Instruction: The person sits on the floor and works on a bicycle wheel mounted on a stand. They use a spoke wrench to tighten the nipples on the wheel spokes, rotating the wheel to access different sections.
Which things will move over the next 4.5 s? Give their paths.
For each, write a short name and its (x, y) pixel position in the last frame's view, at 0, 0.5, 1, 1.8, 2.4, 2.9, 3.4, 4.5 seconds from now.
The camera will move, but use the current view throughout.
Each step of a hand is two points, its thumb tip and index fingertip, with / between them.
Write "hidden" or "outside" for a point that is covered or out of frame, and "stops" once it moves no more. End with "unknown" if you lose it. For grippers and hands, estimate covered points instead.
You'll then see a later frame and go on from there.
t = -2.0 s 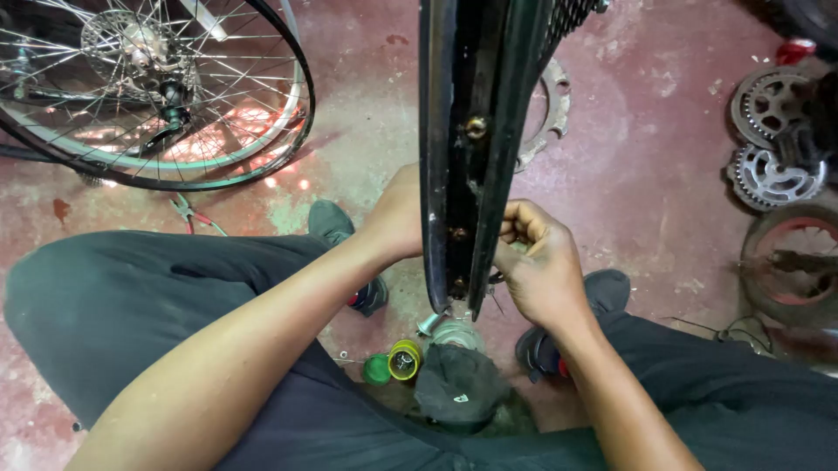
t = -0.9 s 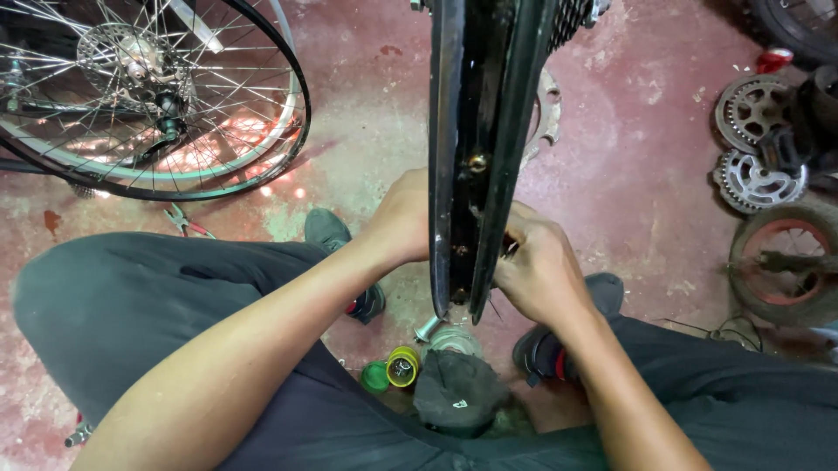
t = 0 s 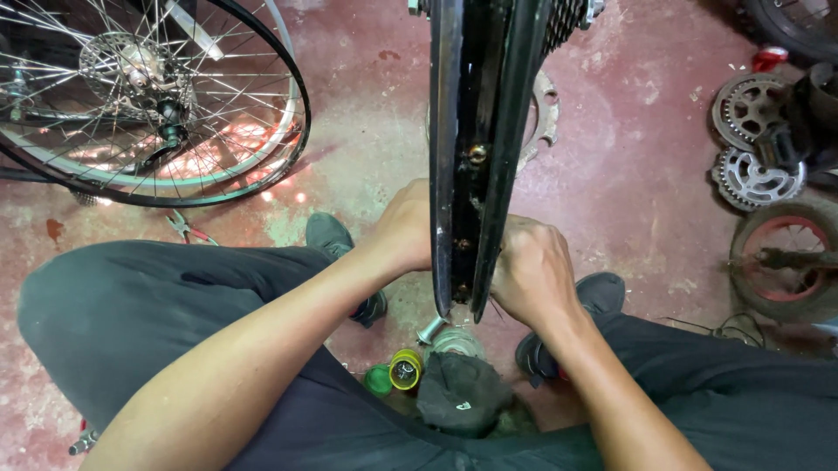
black bicycle wheel without tire: (478, 144) (479, 144) (493, 144) (510, 145) (515, 148) (521, 144) (530, 144) (535, 140)
left hand: (471, 214)/(468, 216) (471, 215)/(468, 216) (467, 215)/(465, 218) (483, 205)/(488, 203) (479, 202)/(487, 208) (466, 206)/(478, 200) (469, 202)/(480, 194) (480, 209)/(485, 207)
right hand: (483, 250)/(503, 262) (485, 263)/(505, 268) (484, 266)/(502, 268) (540, 198)/(551, 184) (524, 212)/(535, 198) (502, 223)/(522, 213) (492, 224)/(513, 215) (490, 215)/(509, 206)

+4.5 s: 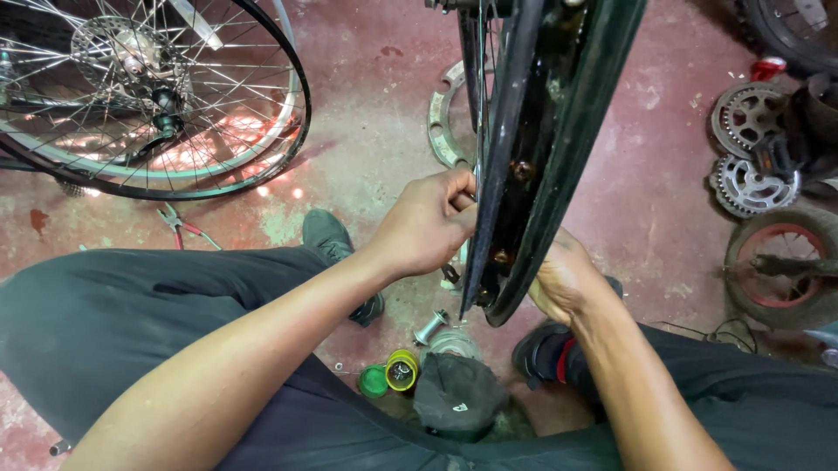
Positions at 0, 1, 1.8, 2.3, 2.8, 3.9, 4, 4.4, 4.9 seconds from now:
black bicycle wheel without tire: (537, 144) (522, 136) (541, 134) (541, 139) (520, 136) (530, 138) stops
small metal spoke wrench: hidden hidden hidden hidden (556, 193) (559, 220) (558, 221) hidden hidden
left hand: (479, 212)/(485, 209) (485, 212)/(485, 214) (483, 210)/(484, 213) (462, 165)/(473, 183) (446, 146)/(471, 211) (440, 146)/(452, 179) (441, 147)/(452, 179) (443, 148)/(453, 179) (446, 154)/(455, 183)
right hand: (490, 218)/(509, 209) (506, 212)/(520, 201) (504, 213)/(516, 202) (538, 207)/(546, 195) (547, 194)/(549, 188) (562, 205)/(544, 205) (561, 204)/(543, 203) (562, 198)/(544, 202) (556, 201)/(539, 207)

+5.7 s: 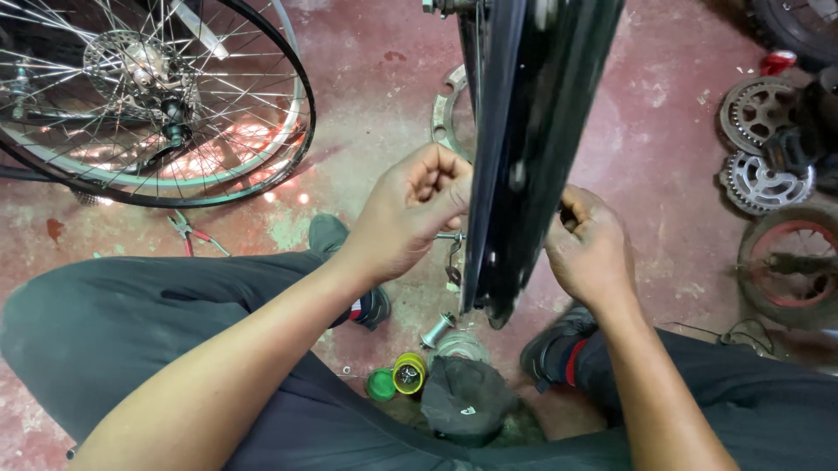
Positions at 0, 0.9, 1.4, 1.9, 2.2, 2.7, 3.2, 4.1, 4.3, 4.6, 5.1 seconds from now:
black bicycle wheel without tire: (526, 147) (472, 144) (470, 145) (463, 144) (484, 147) (487, 147) (490, 148) (488, 146) (501, 146) (516, 145) (500, 148)
left hand: (477, 181)/(468, 180) (455, 184)/(455, 188) (466, 184)/(465, 187) (470, 185)/(469, 188) (464, 186)/(461, 189) (457, 193)/(461, 190) (475, 214)/(465, 189) (483, 184)/(483, 182) (472, 175)/(477, 172) (478, 111)/(494, 116) (486, 200)/(482, 196)
right hand: (546, 214)/(537, 219) (533, 209)/(548, 189) (531, 213)/(544, 195) (530, 212)/(543, 193) (531, 211)/(541, 193) (530, 210)/(543, 192) (529, 211)/(540, 193) (531, 207)/(558, 196) stops

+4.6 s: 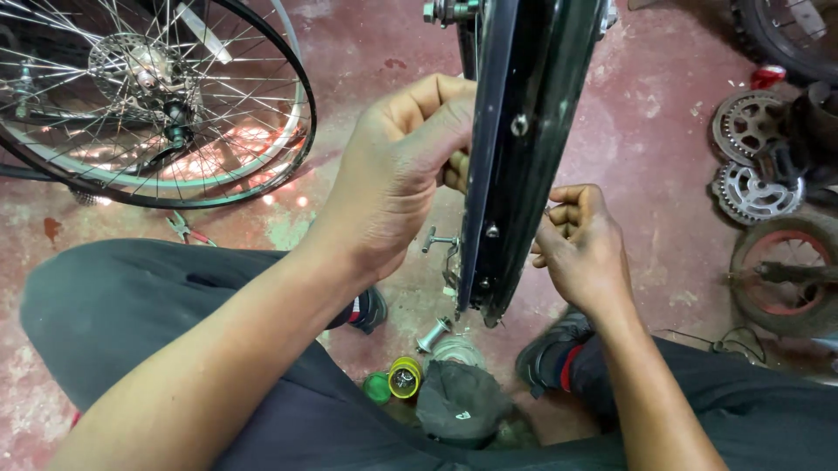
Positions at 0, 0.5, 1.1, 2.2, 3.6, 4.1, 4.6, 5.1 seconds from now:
black bicycle wheel without tire: (517, 147) (500, 150) (475, 150) (519, 152) (517, 154) (489, 151) (473, 152) (503, 152)
small metal spoke wrench: (551, 205) (544, 208) (540, 211) hidden hidden (543, 213) (541, 215) (536, 216)
left hand: (481, 112)/(495, 119) (486, 201)/(482, 198) (477, 207)/(471, 205) (454, 174)/(470, 189) (484, 211)/(484, 214) (471, 208)/(468, 209) (476, 208)/(472, 208) (478, 207)/(481, 207)
right hand: (536, 216)/(553, 201) (531, 215)/(551, 200) (527, 218)/(549, 203) (538, 227)/(539, 203) (531, 214)/(541, 203) (529, 220)/(547, 205) (526, 221)/(545, 207) (506, 233)/(511, 223)

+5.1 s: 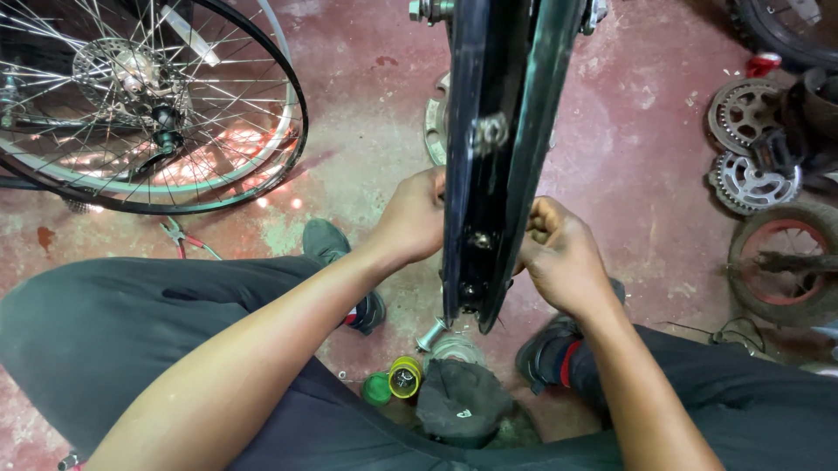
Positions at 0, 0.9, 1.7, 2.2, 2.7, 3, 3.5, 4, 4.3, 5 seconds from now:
black bicycle wheel without tire: (495, 149) (482, 151) (509, 151) (490, 150) (514, 148) (513, 148) (536, 147) (510, 146) (486, 148) (490, 145)
left hand: (472, 205)/(474, 205) (467, 210)/(467, 210) (467, 208)/(480, 186) (464, 217)/(472, 217) (464, 213)/(486, 211) (460, 217)/(476, 221) (474, 222)/(482, 226) (478, 242)/(474, 237) (467, 233)/(461, 232) (477, 228)/(472, 224)
right hand: (500, 230)/(505, 220) (504, 218)/(514, 211) (510, 228)/(509, 216) (475, 256)/(485, 245) (473, 263)/(479, 251) (484, 257)/(490, 245) (492, 257)/(497, 244) (491, 257)/(494, 243) (484, 251)/(488, 234) (515, 235)/(503, 219)

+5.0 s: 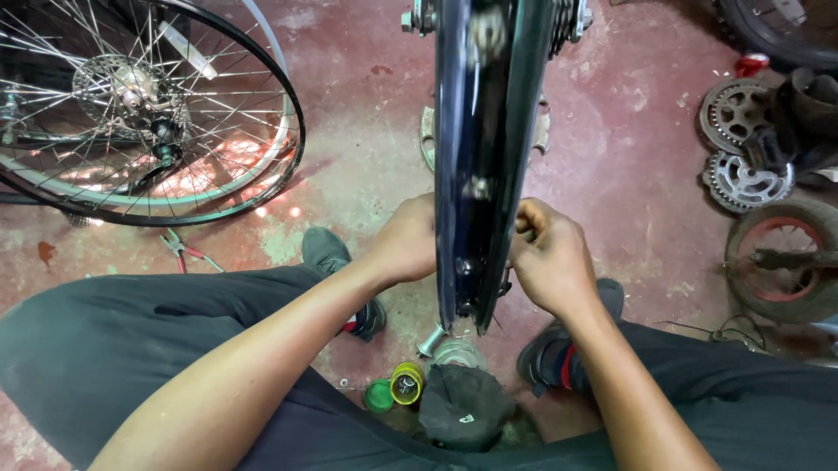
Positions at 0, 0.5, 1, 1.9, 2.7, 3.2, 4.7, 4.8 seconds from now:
black bicycle wheel without tire: (482, 152) (496, 153) (492, 152) (494, 155) (478, 153) (498, 151) (511, 144) (519, 143)
right hand: (510, 239)/(497, 224) (482, 268)/(486, 256) (485, 280)/(488, 255) (482, 277)/(495, 265) (484, 256)/(490, 233) (478, 265)/(492, 268) (485, 258)/(500, 261) (487, 258)/(502, 261)

